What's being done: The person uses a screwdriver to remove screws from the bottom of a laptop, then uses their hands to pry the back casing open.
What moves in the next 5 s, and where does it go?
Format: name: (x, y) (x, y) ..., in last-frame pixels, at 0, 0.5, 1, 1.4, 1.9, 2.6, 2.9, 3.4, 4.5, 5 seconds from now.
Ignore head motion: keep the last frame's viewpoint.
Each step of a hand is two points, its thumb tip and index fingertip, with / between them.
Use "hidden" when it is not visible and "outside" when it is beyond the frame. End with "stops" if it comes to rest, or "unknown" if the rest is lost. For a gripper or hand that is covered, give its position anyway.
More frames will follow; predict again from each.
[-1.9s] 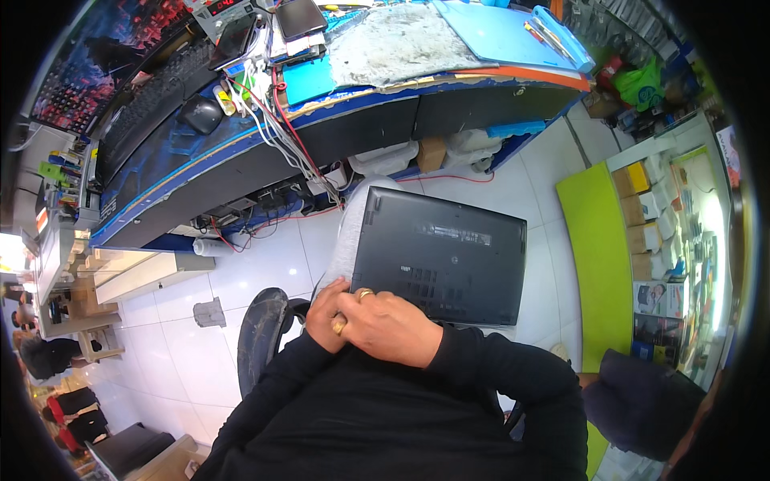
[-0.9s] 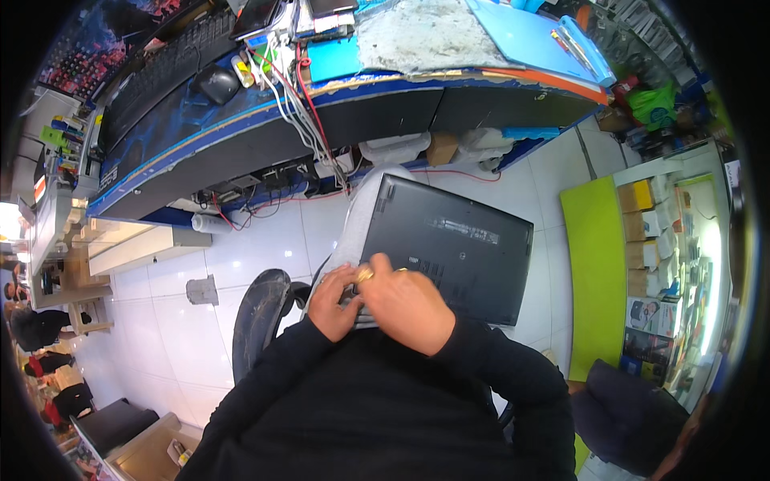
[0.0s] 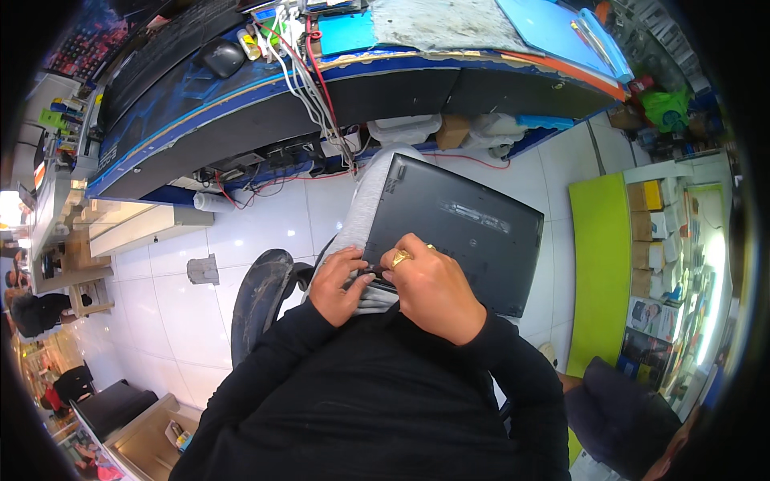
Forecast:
purple and black precision screwdriver: (383, 267) (443, 288) hidden hidden hidden hidden hidden hidden hidden (425, 283)
left hand: (368, 279)/(364, 265) (356, 201)/(357, 194) (413, 97)/(400, 92) (381, 20)/(374, 19) (382, 227)/(395, 224) (314, 341)/(324, 331) (303, 361)/(316, 342) (388, 284)/(394, 268) (390, 291)/(402, 272) (394, 294)/(403, 278)
right hand: (394, 274)/(391, 268) (442, 292)/(445, 292) (421, 300)/(430, 303) (404, 298)/(413, 301) (422, 295)/(424, 292) (417, 293)/(416, 290) (414, 290)/(414, 285) (405, 298)/(413, 293) (421, 294)/(422, 290) (440, 296)/(435, 287)

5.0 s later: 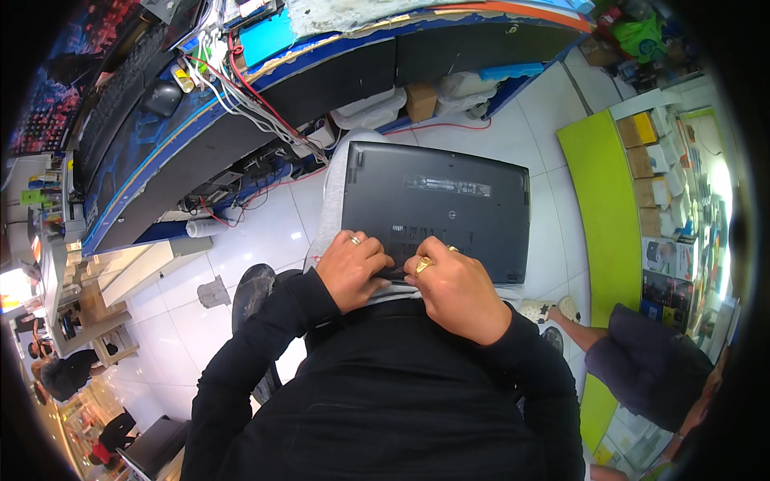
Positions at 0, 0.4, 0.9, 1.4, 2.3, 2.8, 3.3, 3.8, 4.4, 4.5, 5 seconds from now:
purple and black precision screwdriver: (405, 269) (445, 245) (481, 269) (456, 284) (440, 280) (449, 283) (449, 282) hidden hidden hidden hidden
left hand: (383, 283)/(388, 266) (349, 199)/(355, 197) (297, 8)/outside (423, 256)/(434, 245) (356, 335)/(364, 331) (343, 353)/(343, 336) (352, 347)/(353, 340) (357, 338)/(359, 328) (351, 341)/(342, 342) (353, 339)/(342, 340) (348, 298)/(340, 268)
right hand: (424, 280)/(417, 272) (450, 252)/(455, 247) (482, 276)/(490, 272) (454, 291)/(465, 289) (443, 292)/(455, 296) (449, 290)/(462, 289) (448, 291)/(459, 286) (446, 300)/(447, 292) (441, 290)/(452, 293) (441, 293)/(450, 295) (444, 289)/(454, 288)

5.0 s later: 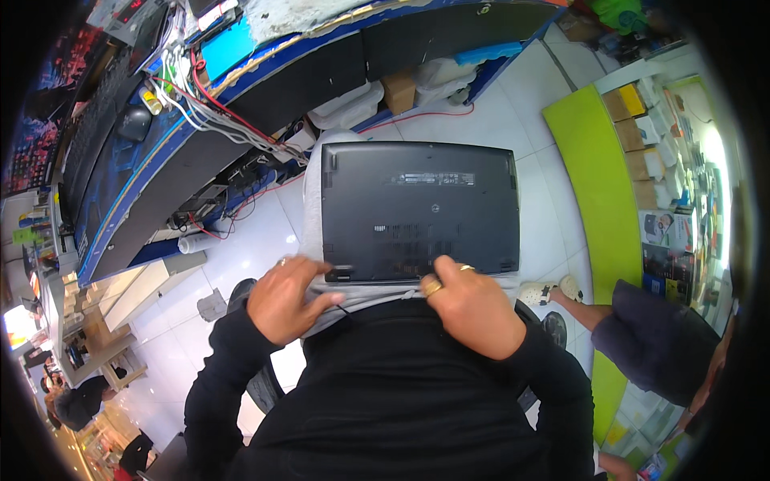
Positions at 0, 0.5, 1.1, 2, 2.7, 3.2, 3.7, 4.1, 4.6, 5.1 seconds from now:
purple and black precision screwdriver: hidden hidden hidden hidden hidden hidden (430, 275) (432, 276) (462, 258) (509, 250)
left hand: (339, 303)/(328, 274) (367, 262)/(375, 248) (342, 336)/(340, 329) (324, 351)/(328, 344) (327, 350)/(322, 356) (327, 344)/(322, 347) (400, 285)/(409, 268) (410, 284)/(417, 267) (399, 239)/(400, 236) (256, 20)/(251, 12)
right hand: (434, 287)/(446, 285) (433, 281)/(450, 281) (434, 280)/(451, 280) (431, 279)/(445, 279) (437, 284)/(443, 281) (433, 283)/(441, 280) (443, 284)/(446, 282) (448, 290)/(441, 281) (468, 268)/(469, 262) (504, 254)/(511, 248)

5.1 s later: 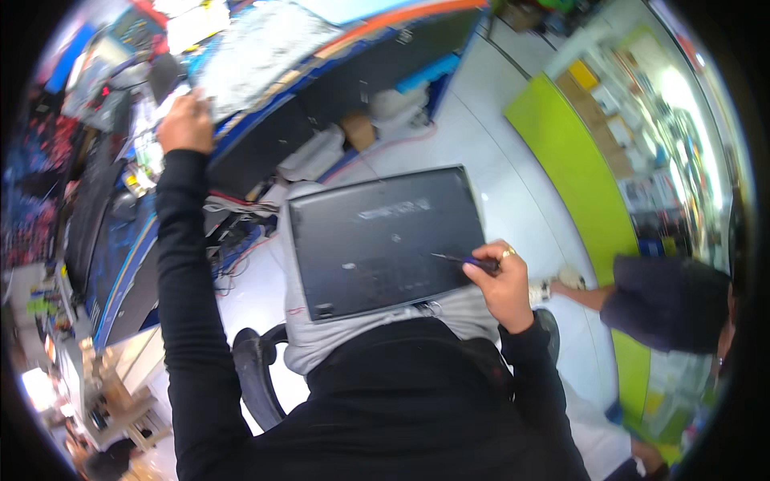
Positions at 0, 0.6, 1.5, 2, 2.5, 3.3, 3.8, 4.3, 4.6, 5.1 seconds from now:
purple and black precision screwdriver: (474, 261) (472, 287) (469, 288) hidden hidden (469, 284) (466, 289) (473, 288) (494, 272) (503, 255)
left hand: (208, 99)/(202, 92) (418, 298)/(425, 271) (449, 299)/(460, 281) (459, 303)/(469, 290) (455, 293)/(466, 267) (457, 293)/(466, 269) (454, 294)/(465, 269) (452, 292)/(456, 279) (388, 236)/(398, 231) (186, 116)/(177, 102)
right hand: (471, 266)/(477, 259) (479, 295)/(485, 289) (470, 304)/(479, 295) (467, 308)/(471, 301) (470, 300)/(480, 291) (489, 299)/(484, 288) (481, 296)/(479, 290) (488, 299)/(481, 294) (497, 281)/(498, 275) (505, 263)/(510, 257)

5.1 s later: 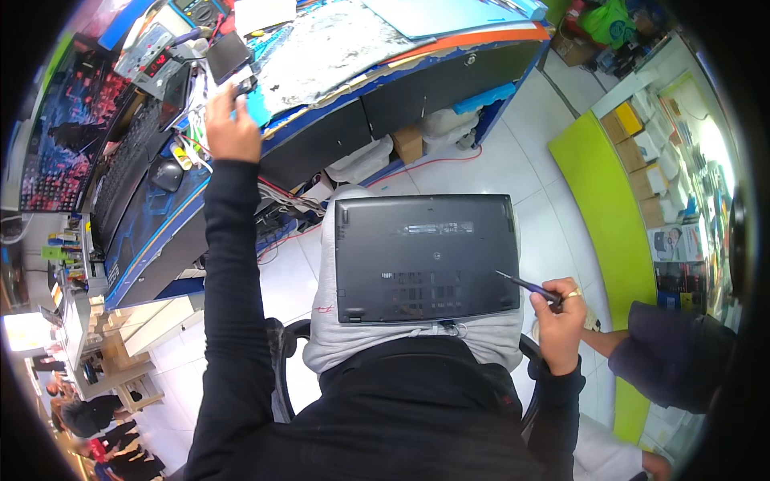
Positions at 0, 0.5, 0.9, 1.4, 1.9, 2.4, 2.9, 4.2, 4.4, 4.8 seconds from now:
purple and black precision screwdriver: (534, 287) (515, 231) (541, 248) (539, 248) (537, 248) (541, 248) (544, 243) (477, 263) (492, 257) (386, 239)
left hand: (247, 99)/(238, 84) (395, 258)/(378, 219) (367, 268)/(342, 228) unknown
right hand: (535, 296)/(541, 291) (515, 235)/(520, 221) (544, 246)/(550, 237) unknown

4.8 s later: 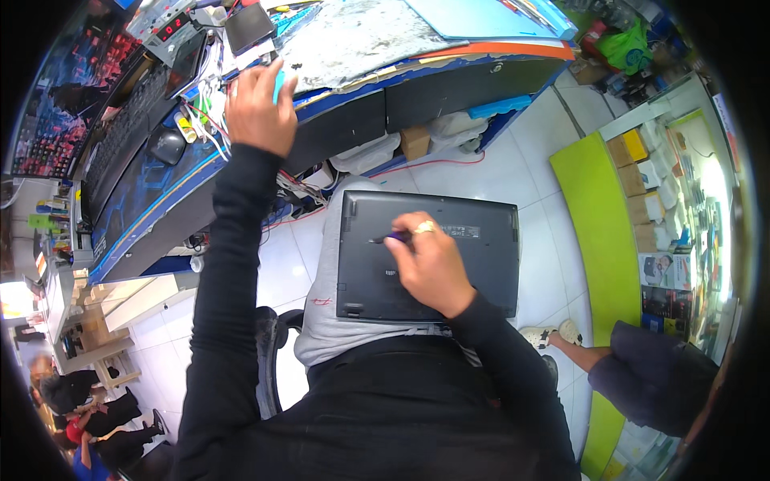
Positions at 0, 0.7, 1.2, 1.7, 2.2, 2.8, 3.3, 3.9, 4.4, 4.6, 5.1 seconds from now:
dark gray laptop: (428, 255) (422, 253) (427, 257) (427, 257) (425, 259) (420, 261) (437, 280) (469, 312) (484, 314) (486, 314) (489, 319)
purple and black precision screwdriver: (396, 237) (364, 230) (414, 214) (514, 86) outside hidden hidden hidden hidden hidden hidden
left hand: (293, 84)/(287, 66) (337, 247)/(334, 227) (292, 143)/(289, 141) (316, 150)/(311, 128) (379, 220)/(366, 193) (339, 201)/(324, 200) (317, 234)/(310, 238) (387, 312)/(390, 303) (443, 338)/(451, 312) (451, 341)/(460, 312) (454, 344)/(464, 314)
right hand: (396, 242)/(400, 228) (363, 237)/(366, 221) (414, 219)/(424, 206) (531, 108)/(537, 114) outside (510, 164)/(517, 165) (538, 257)/(545, 242) (535, 313)/(559, 281) (532, 324)/(559, 292) (530, 323)/(560, 291) (537, 324)/(566, 293)

